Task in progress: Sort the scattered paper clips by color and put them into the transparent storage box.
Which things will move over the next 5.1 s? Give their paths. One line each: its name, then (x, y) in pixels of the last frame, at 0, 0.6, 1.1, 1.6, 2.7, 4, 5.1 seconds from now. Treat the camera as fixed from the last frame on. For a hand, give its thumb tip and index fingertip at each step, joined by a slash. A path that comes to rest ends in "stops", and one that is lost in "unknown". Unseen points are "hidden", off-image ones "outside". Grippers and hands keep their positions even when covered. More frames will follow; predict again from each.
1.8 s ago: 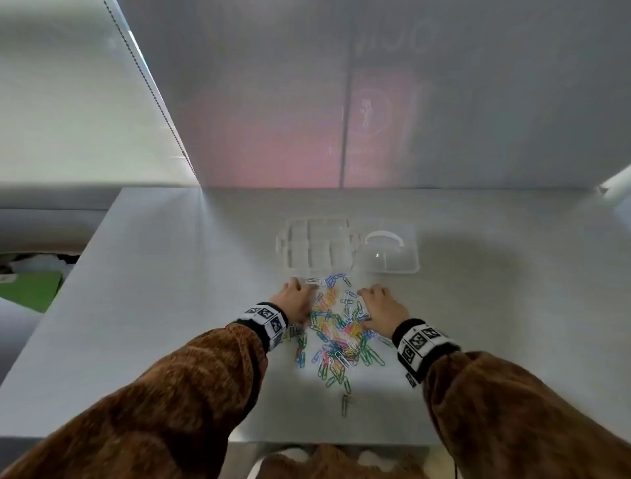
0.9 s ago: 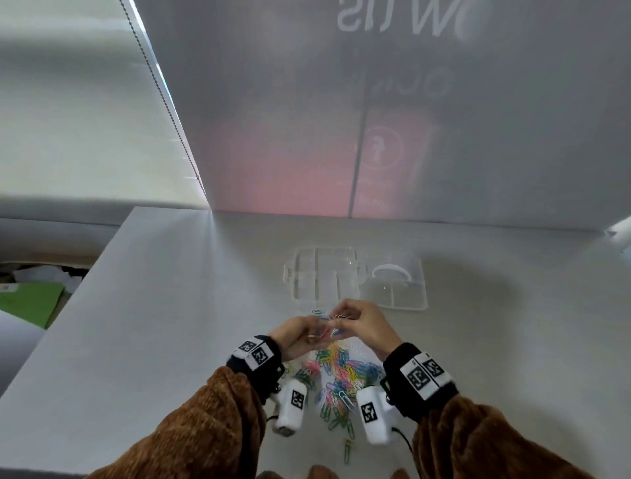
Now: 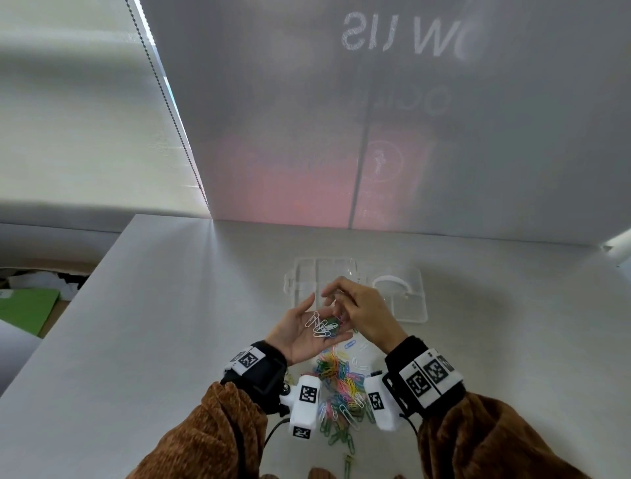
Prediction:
left hand: (323, 296)/(345, 308) (297, 287)/(342, 309) (292, 285)/(339, 301) (295, 281)/(346, 312) (298, 287)/(343, 316) (287, 293)/(326, 315) (293, 288)/(332, 309)
right hand: (338, 293)/(325, 297) (340, 307)/(327, 297) (319, 321)/(316, 308) (339, 287)/(335, 288) (334, 304)/(336, 308) (320, 315)/(322, 320) (315, 309)/(320, 303)

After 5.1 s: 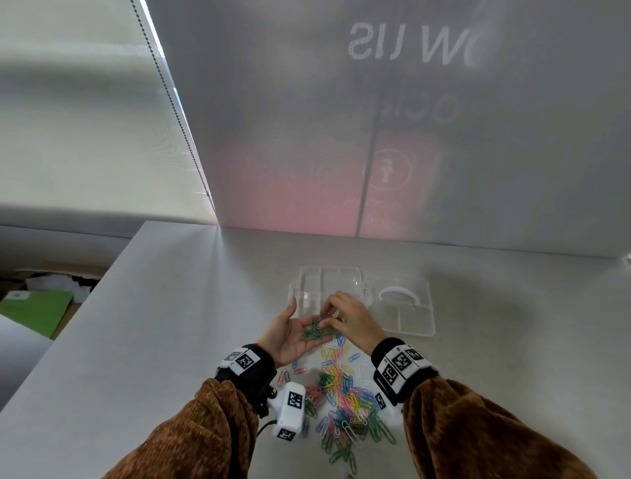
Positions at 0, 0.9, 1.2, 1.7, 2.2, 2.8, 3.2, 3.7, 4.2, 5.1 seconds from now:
handful of mixed paper clips: (314, 331) (317, 319) (318, 326) (324, 323) (326, 326) (328, 329) (324, 327) (319, 324) (305, 324) (313, 318)
left hand: (297, 299)/(335, 322) (300, 297)/(333, 313) (304, 304)/(338, 319) (300, 295)/(348, 322) (299, 298)/(347, 324) (315, 304)/(345, 318) (313, 303)/(341, 317) (318, 323)/(333, 315) (297, 305)/(319, 315) (311, 302)/(327, 311)
right hand: (318, 321)/(323, 316) (329, 323)/(326, 317) (327, 321)/(331, 322) (324, 327)/(321, 319) (321, 325)/(316, 323) (353, 291)/(349, 305) (332, 317)/(346, 315) (336, 321)/(343, 321) (347, 277)/(347, 276) (319, 311)/(320, 308)

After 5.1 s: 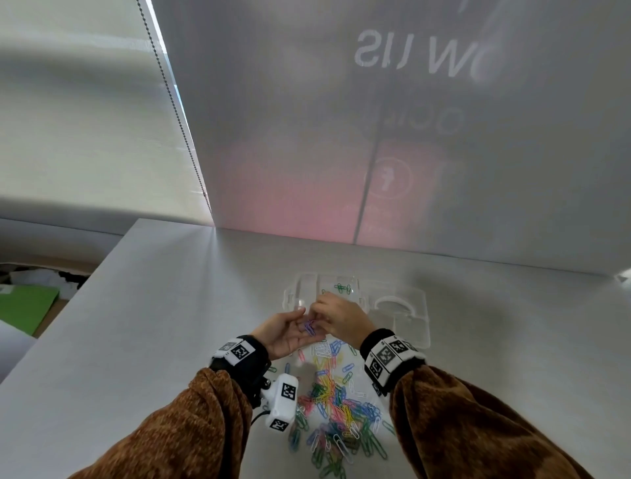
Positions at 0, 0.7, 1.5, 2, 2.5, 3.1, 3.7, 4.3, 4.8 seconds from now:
pile of colored paper clips: (336, 412) (336, 412) (336, 412) (336, 412) (332, 396) (324, 404) stops
left hand: (306, 311)/(323, 321) (305, 309)/(326, 318) (297, 312)/(305, 307) (267, 415)/(266, 367) (332, 440)/(315, 369) (310, 362)/(320, 366) (317, 342)/(344, 355) (312, 331)/(339, 351) (311, 326)/(340, 348)
right hand: (314, 320)/(316, 317) (324, 318)/(325, 316) (348, 315)/(338, 318) (387, 466)/(393, 406) (329, 419)/(347, 378) (331, 375)/(334, 364) (334, 351)/(327, 349) (331, 344)/(330, 341) (322, 348)/(317, 340)

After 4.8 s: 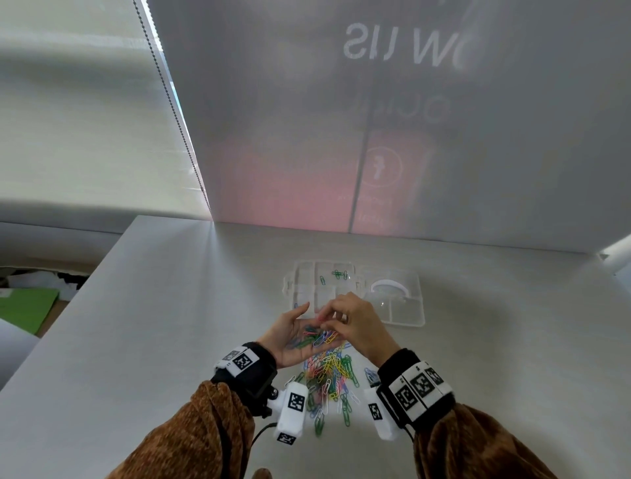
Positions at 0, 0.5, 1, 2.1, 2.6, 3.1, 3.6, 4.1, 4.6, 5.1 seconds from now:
handful of mixed paper clips: (312, 338) (302, 339) (274, 336) (301, 328) (308, 329) stops
left hand: (312, 306)/(339, 324) (309, 304)/(339, 327) (265, 310)/(298, 325) (295, 298)/(326, 318) (318, 306)/(336, 320) (311, 303)/(338, 318) (307, 301)/(339, 320) (301, 293)/(335, 321) (300, 292)/(337, 320) (297, 288)/(339, 316)
right hand: (323, 324)/(317, 317) (316, 333)/(320, 331) (318, 278)/(311, 272) (328, 319)/(324, 313) (336, 321)/(335, 316) (347, 307)/(345, 305) (351, 311)/(353, 313) (330, 332)/(330, 325) (340, 304)/(333, 301) (314, 316)/(317, 312)

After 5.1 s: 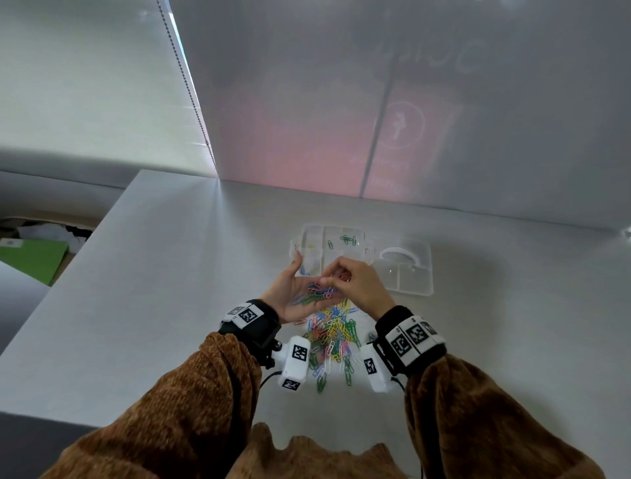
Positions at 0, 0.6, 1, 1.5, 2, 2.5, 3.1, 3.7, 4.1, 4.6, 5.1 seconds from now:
handful of mixed paper clips: (315, 293) (317, 294) (315, 297) (314, 294) (313, 299) (312, 297) (308, 301) (296, 303) (296, 307) (294, 306) (293, 301)
left hand: (305, 250)/(346, 281) (306, 250)/(350, 283) (306, 253)/(350, 283) (305, 253)/(344, 282) (329, 283)/(342, 285) (322, 281)/(336, 284) (322, 290)/(335, 295) (291, 274)/(322, 295) (291, 276)/(323, 298) (285, 275)/(317, 294) (289, 266)/(324, 288)
right hand: (321, 279)/(324, 276) (328, 278)/(325, 274) (318, 282)/(324, 281) (345, 275)/(340, 278) (333, 298)/(334, 291) (325, 293)/(321, 283) (341, 269)/(345, 267) (339, 261)/(329, 265) (317, 291)/(316, 259) (318, 289)/(320, 259) (311, 288)/(310, 282)

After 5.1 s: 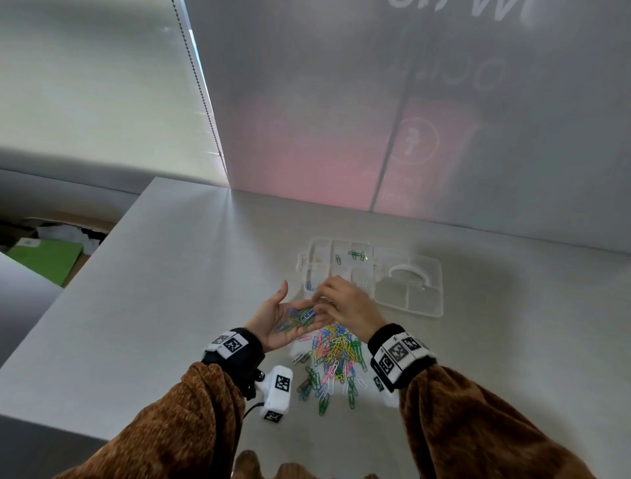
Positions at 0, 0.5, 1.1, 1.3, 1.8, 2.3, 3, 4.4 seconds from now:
handful of mixed paper clips: (298, 318) (303, 322) (303, 322) (302, 324) (304, 323) (302, 317) (285, 315) (341, 252)
left hand: (295, 282)/(330, 305) (299, 286)/(332, 309) (291, 279)/(333, 303) (292, 280)/(331, 299) (288, 276)/(335, 295) (279, 275)/(332, 297) (262, 284)/(307, 300) (328, 219)/(341, 252)
right hand: (317, 306)/(316, 299) (330, 300)/(334, 298) (303, 308)/(310, 304) (301, 306)/(306, 304) (301, 306)/(296, 304) (304, 316)/(312, 316) (317, 270)/(314, 277) (377, 300)/(372, 291)

